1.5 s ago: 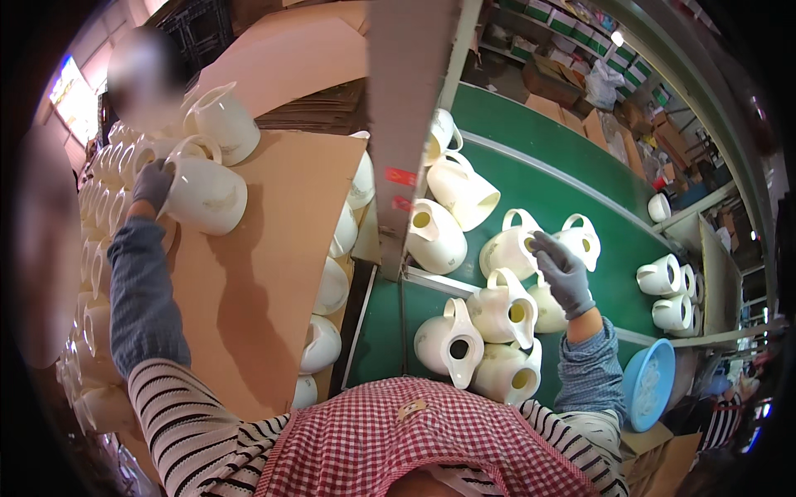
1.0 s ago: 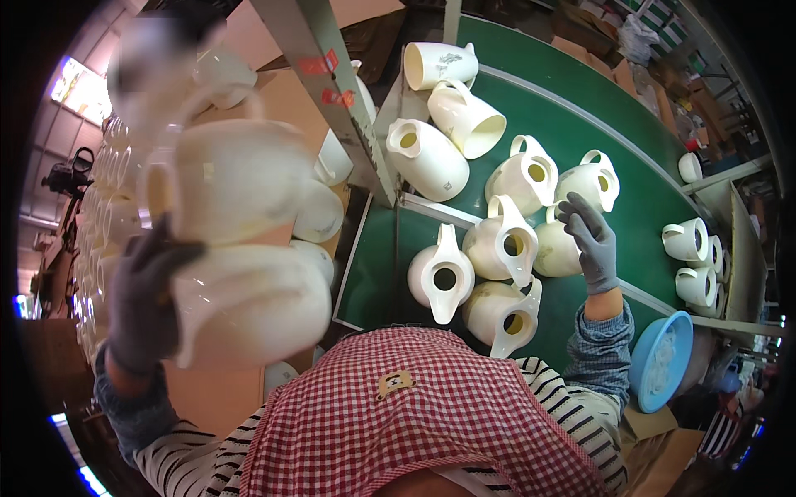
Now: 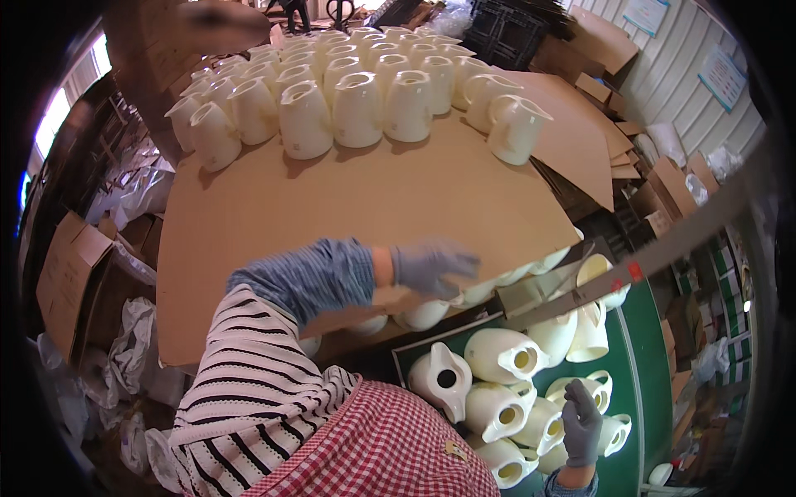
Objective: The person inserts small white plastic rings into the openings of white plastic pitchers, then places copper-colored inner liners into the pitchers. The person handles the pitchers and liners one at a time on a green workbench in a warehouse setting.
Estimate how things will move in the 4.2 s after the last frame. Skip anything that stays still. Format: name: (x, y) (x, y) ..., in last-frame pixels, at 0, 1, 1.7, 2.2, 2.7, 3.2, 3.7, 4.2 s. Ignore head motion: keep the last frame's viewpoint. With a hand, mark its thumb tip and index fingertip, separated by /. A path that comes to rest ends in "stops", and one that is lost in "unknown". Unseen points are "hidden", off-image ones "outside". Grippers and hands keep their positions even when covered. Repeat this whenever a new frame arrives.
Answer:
white plastic pitcher: (306, 121) (312, 129) (252, 211) outside outside outside outside outside
white plastic pitcher: hidden (300, 79) (267, 131) (553, 441) outside outside stops
white plastic pitcher: (357, 111) (369, 113) (371, 212) outside outside outside stops
white plastic pitcher: (408, 106) (414, 119) (414, 120) outside outside outside stops
left hand: (453, 294)/(472, 278) (312, 102)/(314, 90) (240, 181)/(254, 158) (421, 447)/(477, 462) outside outside outside outside
right hand: (568, 406)/(574, 384) (391, 92)/(411, 93) (452, 181)/(437, 151) outside outside outside outside outside

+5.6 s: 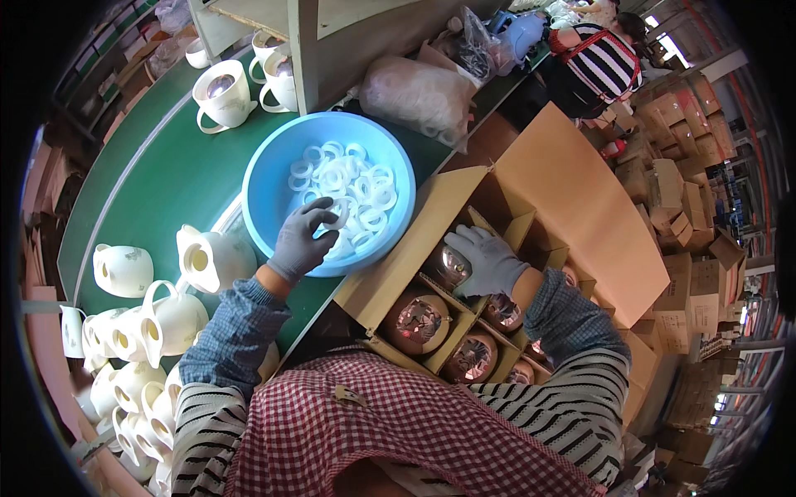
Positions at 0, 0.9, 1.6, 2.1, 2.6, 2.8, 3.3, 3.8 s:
copper-colored inner liner: (451, 263) (450, 268) (457, 272) (405, 284) (380, 299) (378, 307) (388, 308) (374, 302)
small white plastic ring: (336, 214) (315, 241) (348, 237) (324, 289) (309, 301) (309, 303) (300, 294) (314, 300)
left hand: (334, 236)/(333, 221) (311, 267)/(309, 252) (336, 261)/(345, 239) (327, 332)/(324, 301) (322, 337)/(309, 313) (317, 352)/(320, 318) (291, 336)/(316, 302) (338, 339)/(306, 278)
right hand: (461, 285)/(445, 235) (465, 284)/(452, 237) (477, 296)/(499, 216) (444, 286)/(437, 240) (462, 310)/(413, 264) (440, 323)/(414, 272) (440, 314)/(415, 277) (408, 316)/(409, 275)

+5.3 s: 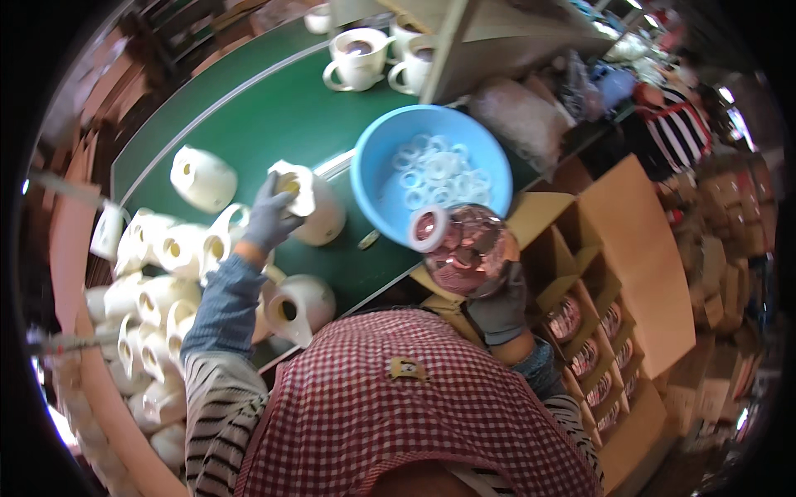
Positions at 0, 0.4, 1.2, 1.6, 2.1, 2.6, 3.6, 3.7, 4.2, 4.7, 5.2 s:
white plastic pitcher: (310, 205) (325, 181) (456, 294) (457, 305) (468, 293) (449, 243) (375, 89) (378, 86) (387, 82) stops
copper-colored inner liner: (469, 250) (482, 234) hidden hidden hidden hidden (374, 77) (377, 77) (388, 75) stops
copper-colored inner liner: hidden hidden hidden hidden hidden hidden hidden hidden (615, 310) (610, 321) (607, 329)
small white plastic ring: (428, 229) (436, 209) hidden hidden hidden hidden hidden hidden hidden hidden hidden
left hand: (300, 217)/(298, 195) (247, 220)/(251, 179) (415, 337)/(427, 317) (413, 342)/(429, 325) (422, 332)/(437, 314) (418, 288)/(423, 257) (305, 299)/(305, 263) (307, 294)/(311, 256) (348, 274)/(374, 238) (416, 269)/(440, 244) (415, 231)/(411, 218)

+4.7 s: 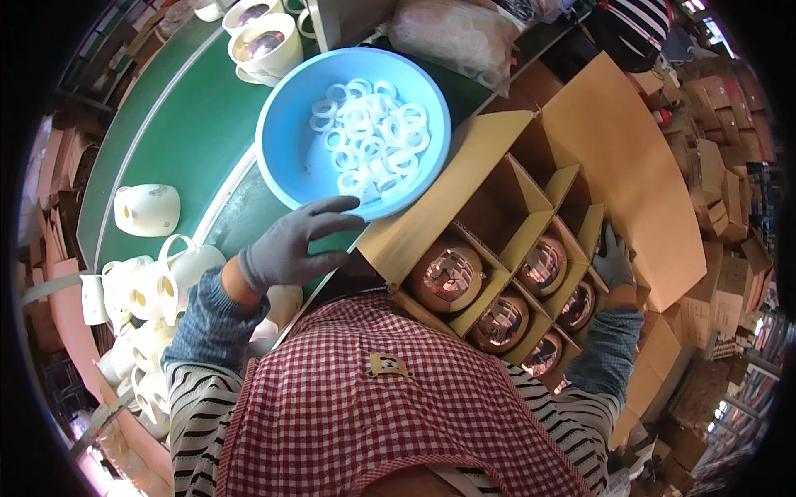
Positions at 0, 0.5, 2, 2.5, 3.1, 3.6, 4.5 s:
copper-colored inner liner: (604, 257) (602, 262) (583, 225) (590, 214) (437, 257) (382, 256) (386, 231)
small white plastic ring: hidden hidden (346, 180) (404, 158) (347, 225) (310, 248) (297, 225)
left hand: (339, 259)/(358, 222) (354, 195)/(349, 179) (345, 194)/(341, 188) (389, 187)/(397, 171) (346, 265)/(351, 242) (300, 288)/(305, 244) (320, 264)/(285, 195)
right hand: (591, 255)/(611, 224) (594, 255)/(609, 228) (577, 221)/(590, 209) (609, 238)/(603, 182) (428, 299)/(501, 207) (430, 269)/(431, 200) (419, 258)/(453, 199)

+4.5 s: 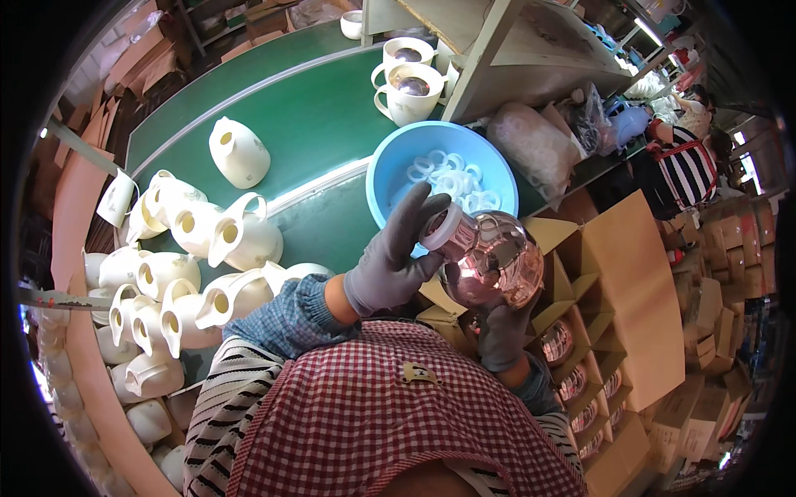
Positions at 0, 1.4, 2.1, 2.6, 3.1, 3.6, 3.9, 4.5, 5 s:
white plastic pitcher: (239, 153) (284, 119) (495, 287) (502, 320) (503, 316) (500, 323) (503, 318) (476, 216) (350, 86)
copper-colored inner liner: (490, 260) (481, 234) (487, 270) (497, 316) (497, 320) (496, 325) (499, 321) (402, 150) (353, 76)
small white plastic ring: (440, 227) (439, 196) hidden hidden hidden hidden hidden hidden hidden
left hand: (442, 262)/(442, 204) (238, 113)/(240, 110) (424, 323)/(433, 295) (431, 354)/(439, 330) (436, 343)/(443, 323) (430, 333)/(439, 324) (433, 330)/(442, 317) (392, 239)/(390, 217) (268, 225)/(261, 196)
right hand: (488, 295)/(520, 263) (513, 259)/(505, 228) (475, 314)/(512, 267) (483, 331)/(517, 289) (478, 326)/(507, 290) (492, 327)/(515, 295) (491, 322)/(510, 294) (500, 268)/(511, 243) (356, 107)/(341, 84)

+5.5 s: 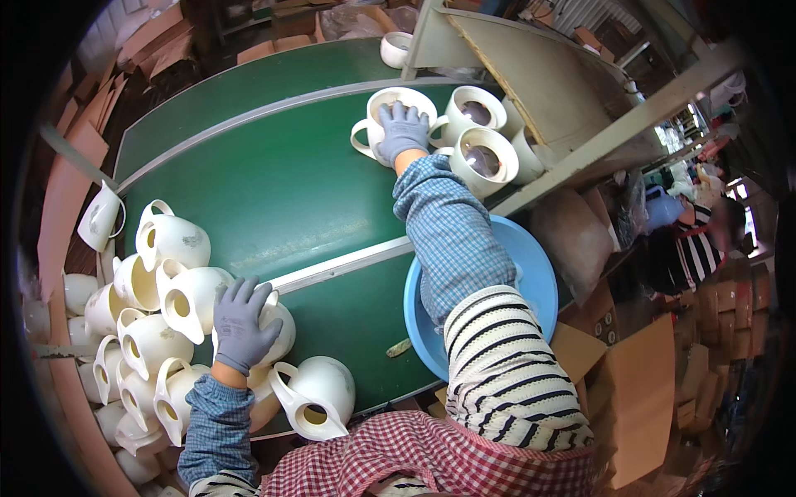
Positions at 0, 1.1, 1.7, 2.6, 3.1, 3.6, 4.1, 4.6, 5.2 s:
white plastic pitcher: (397, 124) (415, 136) stops
copper-colored inner liner: (398, 114) (418, 121) stops
copper-colored inner liner: hidden (554, 436) (570, 448) (548, 414) (549, 416) (547, 412) (552, 462) (554, 455) (558, 481)
small white plastic ring: hidden hidden hidden (550, 416) (543, 411) (547, 423) (522, 424) (530, 448) (531, 450)
left hand: (275, 323)/(268, 288) (438, 338)/(450, 317) (455, 310)/(438, 295) (524, 436)/(549, 420) (520, 436)/(544, 413) (518, 439)/(548, 423) (496, 456)/(539, 412) (507, 471)/(543, 447) (515, 482)/(535, 443)
right hand: (377, 139)/(379, 113) (542, 452)/(572, 417) (563, 464)/(592, 425) (579, 436)/(563, 402) (578, 442)/(553, 405) (542, 439)/(556, 410) (504, 481)/(575, 468) (559, 479)/(548, 433) outside/(581, 461)

